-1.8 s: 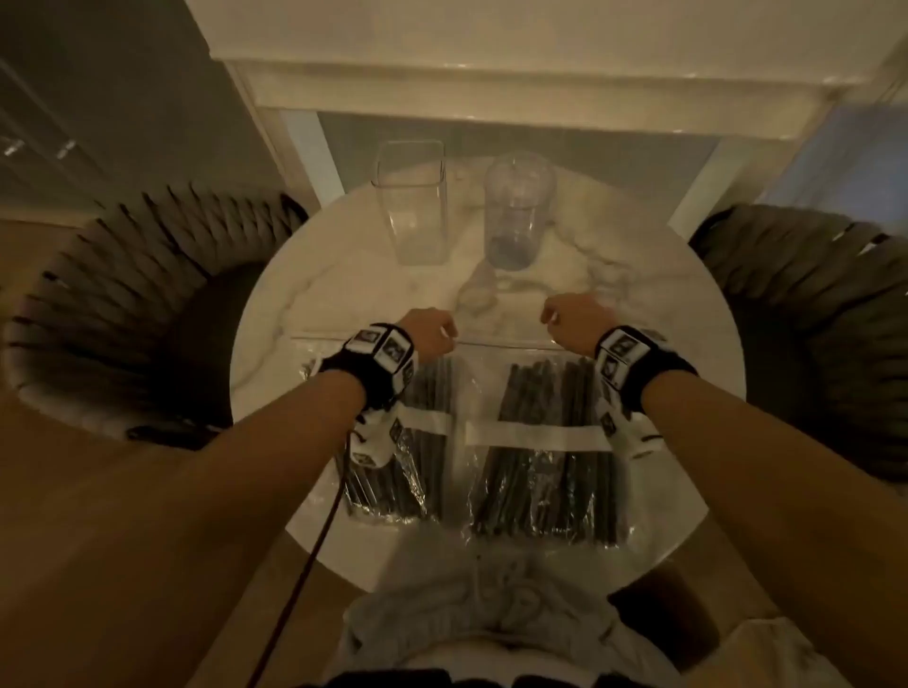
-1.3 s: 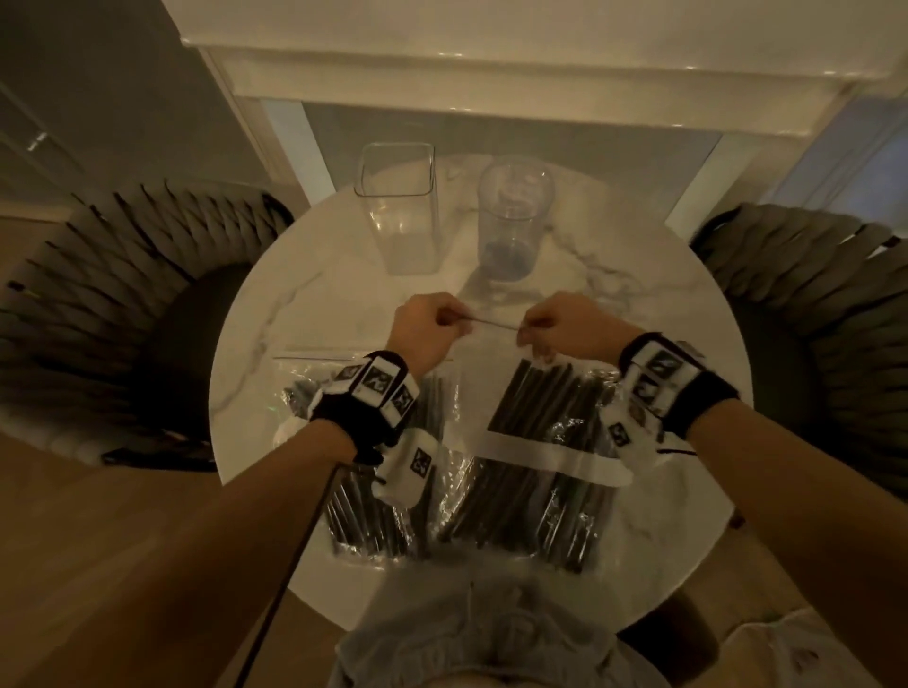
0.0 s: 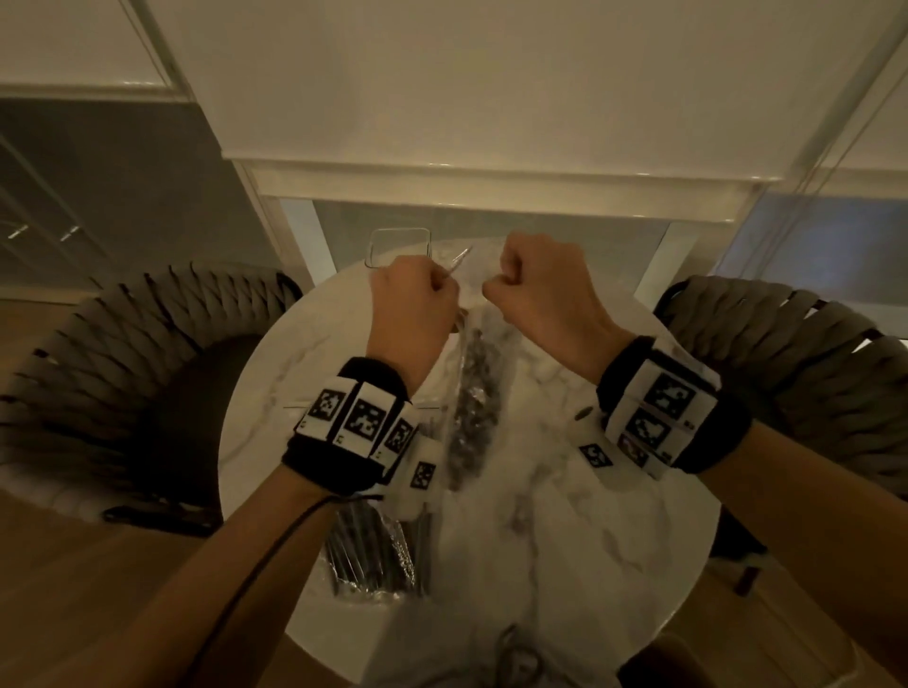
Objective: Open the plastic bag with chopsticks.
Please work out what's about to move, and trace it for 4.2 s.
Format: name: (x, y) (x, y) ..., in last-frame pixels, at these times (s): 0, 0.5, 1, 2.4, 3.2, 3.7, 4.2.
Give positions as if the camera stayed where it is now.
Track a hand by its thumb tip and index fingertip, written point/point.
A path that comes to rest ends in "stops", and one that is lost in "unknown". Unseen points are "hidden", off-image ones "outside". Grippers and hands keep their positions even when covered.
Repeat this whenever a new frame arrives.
clear plastic zip bag: (475, 372) (484, 370) (498, 375) (488, 395) (489, 412) (498, 363) (493, 307)
bundle of wrapped black chopsticks: (475, 409) (483, 402) (497, 382) (484, 383) (492, 398) (495, 361) (472, 288)
left hand: (442, 279)/(455, 294) (437, 318)/(457, 281) (404, 345)/(430, 298) (457, 409)/(436, 309) (473, 428)/(415, 331) (485, 409)/(469, 349) (440, 289)/(439, 270)
right hand: (493, 282)/(510, 291) (531, 321)/(526, 299) (601, 312)/(591, 313) (546, 352)/(548, 341) (551, 412)/(535, 395) (532, 324)/(523, 329) (543, 253)/(508, 260)

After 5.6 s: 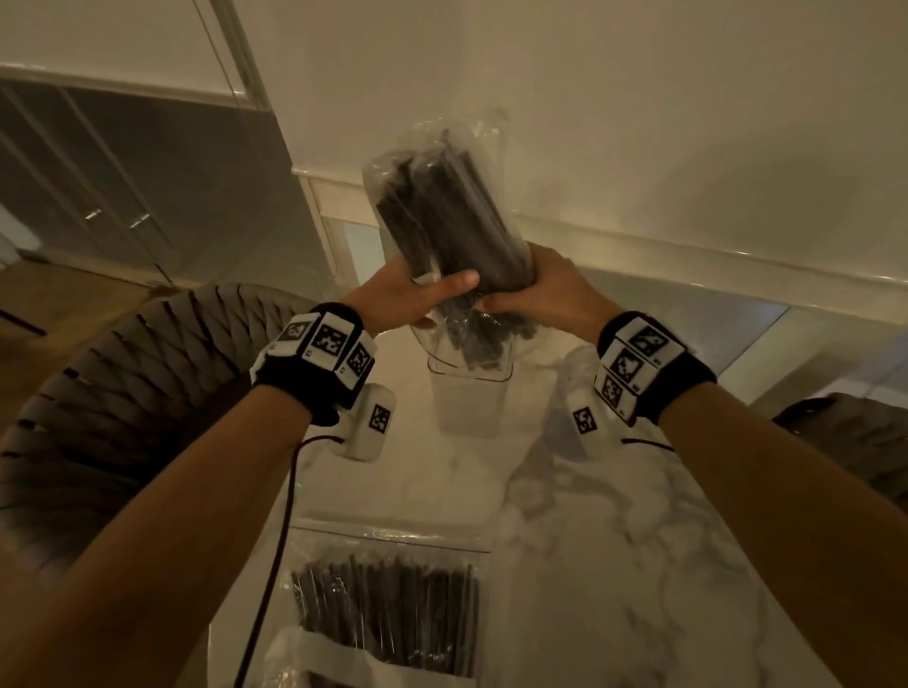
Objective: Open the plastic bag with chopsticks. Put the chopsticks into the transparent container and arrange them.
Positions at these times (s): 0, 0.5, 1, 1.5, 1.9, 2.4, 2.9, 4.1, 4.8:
clear plastic zip bag: (451, 234) (432, 232) (464, 229) (480, 237) (461, 257) (464, 272) (479, 272) (491, 173) (636, 466)
bundle of wrapped black chopsticks: (454, 244) (442, 239) (467, 243) (482, 255) (469, 276) (463, 311) (475, 329) (472, 361) (472, 361)
left hand: (481, 273)/(468, 253) (451, 316)/(454, 284) (461, 290)/(448, 226) (445, 250)/(444, 224) (447, 289)/(442, 260) (466, 291)/(443, 236) (446, 291)/(467, 267) (389, 128)/(394, 134) (539, 414)/(550, 419)
right hand: (477, 305)/(481, 255) (457, 283)/(474, 243) (467, 296)/(485, 254) (482, 310)/(503, 263) (483, 317)/(499, 282) (498, 346)/(504, 330) (477, 301)/(536, 205) (586, 166)/(584, 173) (766, 505)/(768, 506)

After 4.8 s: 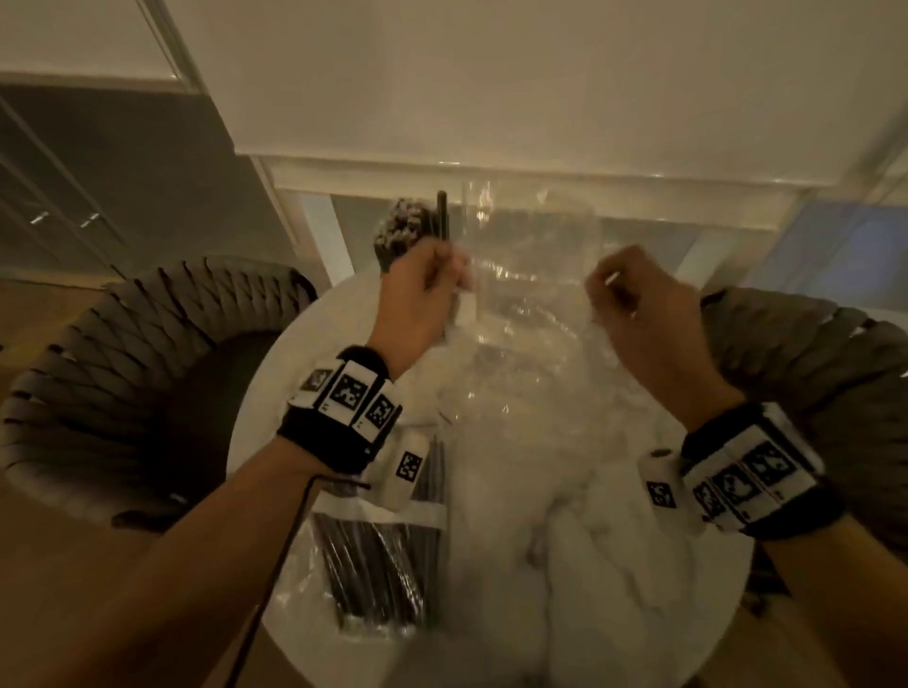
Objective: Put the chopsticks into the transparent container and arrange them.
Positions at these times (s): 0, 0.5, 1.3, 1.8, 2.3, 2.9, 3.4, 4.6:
clear plastic zip bag: (525, 291) (504, 472) stops
left hand: (452, 257)/(462, 264) (421, 419)/(420, 406) (400, 235)/(394, 219) (387, 260)/(373, 232) (410, 261)/(387, 226) (396, 256)/(398, 211) (405, 245)/(405, 247) (391, 230)/(378, 179)
right hand: (590, 278)/(595, 283) (562, 407)/(559, 400) (435, 219)/(433, 204) (427, 255)/(457, 206) (409, 262)/(434, 234) (446, 263)/(436, 254) (413, 256)/(416, 255) (450, 224)/(456, 178)

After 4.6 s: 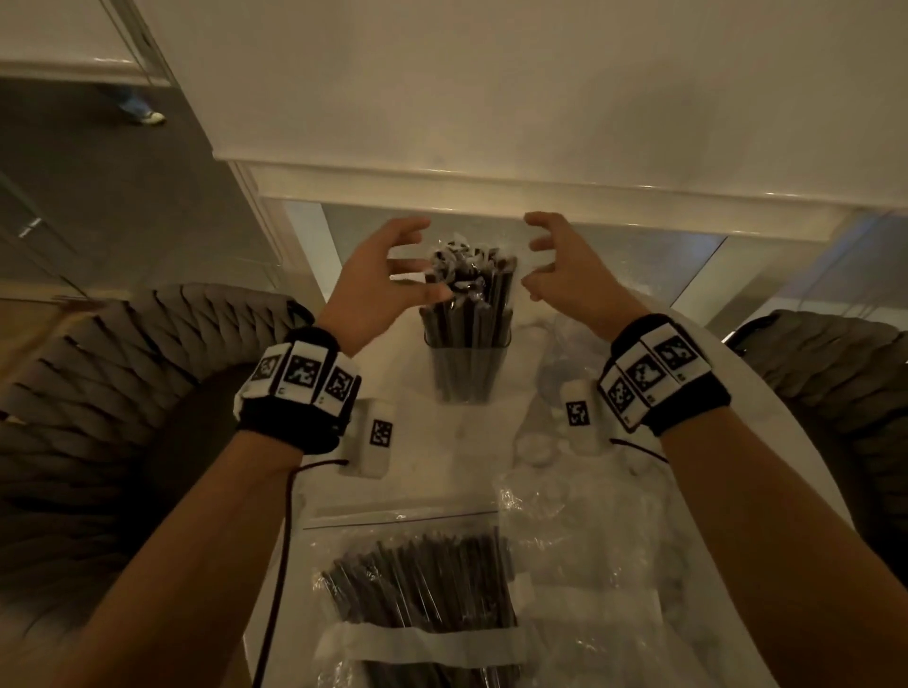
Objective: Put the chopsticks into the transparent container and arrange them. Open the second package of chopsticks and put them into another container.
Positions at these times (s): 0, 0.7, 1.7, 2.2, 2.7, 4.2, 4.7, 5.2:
left hand: (450, 294)/(427, 223) (454, 306)/(467, 258) (440, 291)/(435, 286) (421, 321)/(410, 307) (443, 304)/(438, 303) (450, 332)/(397, 279) (467, 301)/(442, 249) (442, 303)/(416, 243)
right hand: (521, 281)/(525, 218) (484, 304)/(490, 261) (485, 295)/(484, 294) (507, 317)/(503, 297) (465, 299)/(473, 301) (515, 325)/(536, 298) (484, 318)/(491, 316) (512, 311)/(518, 309)

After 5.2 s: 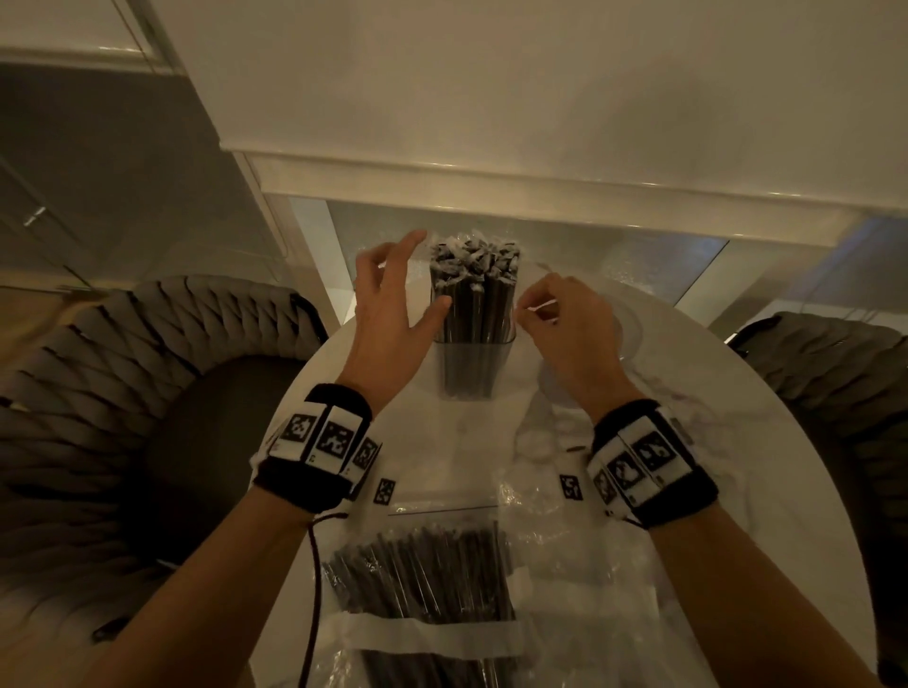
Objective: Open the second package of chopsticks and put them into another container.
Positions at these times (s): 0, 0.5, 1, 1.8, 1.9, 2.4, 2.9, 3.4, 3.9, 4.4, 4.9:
clear plastic zip bag: (423, 610) (423, 610) (453, 551) (473, 549) (475, 555) (485, 550) (475, 526) (497, 492) (477, 483) (489, 508) (526, 465)
bundle of thin wrapped black chopsticks: (428, 614) (428, 614) (458, 555) (479, 580) (481, 590) (491, 587) (471, 529) (502, 498) (489, 492) (489, 521) (533, 468)
left hand: (447, 296)/(422, 235) (423, 498)/(427, 466) (429, 467)/(434, 454) (460, 542)/(468, 529) (476, 541)/(492, 535) (476, 548)/(483, 543) (365, 503)/(392, 521) (342, 546)/(384, 447) (442, 556)/(382, 440) (462, 599)/(463, 485) (416, 546)/(436, 422)
right hand: (516, 305)/(522, 304) (454, 535)/(453, 482) (509, 468)/(502, 458) (452, 528)/(449, 514) (465, 528)/(466, 501) (497, 523)/(486, 532) (573, 498)/(582, 505) (605, 497)/(579, 473) (535, 455)/(535, 442) (564, 448)/(532, 429) (631, 482)/(603, 476)

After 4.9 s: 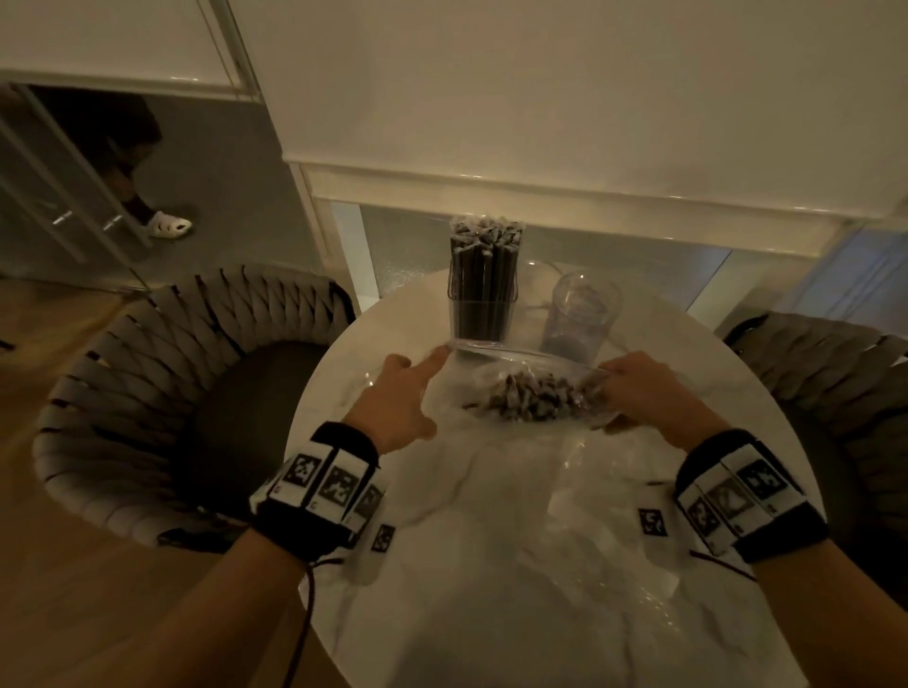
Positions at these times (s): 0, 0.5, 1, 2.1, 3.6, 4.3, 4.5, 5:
clear plastic zip bag: (522, 390) (507, 414) (521, 393) (682, 174) (665, 199) (691, 186) (682, 200) (666, 217)
bundle of thin wrapped black chopsticks: (528, 396) (511, 393) (518, 379) (673, 167) (657, 196) (678, 188) (673, 201) (657, 220)
left hand: (433, 431)/(451, 341) (470, 459)/(442, 355) (527, 426)/(502, 348) (651, 240)/(636, 208) (598, 239)/(608, 199) (636, 215)/(641, 179) (626, 227)/(633, 195) (618, 252)/(621, 217)
right hand: (601, 391)/(581, 392) (563, 392)/(557, 399) (574, 368)/(549, 373) (711, 232)/(691, 240) (642, 236)/(654, 211) (661, 216)/(674, 193) (653, 231)/(670, 200) (646, 244)/(660, 207)

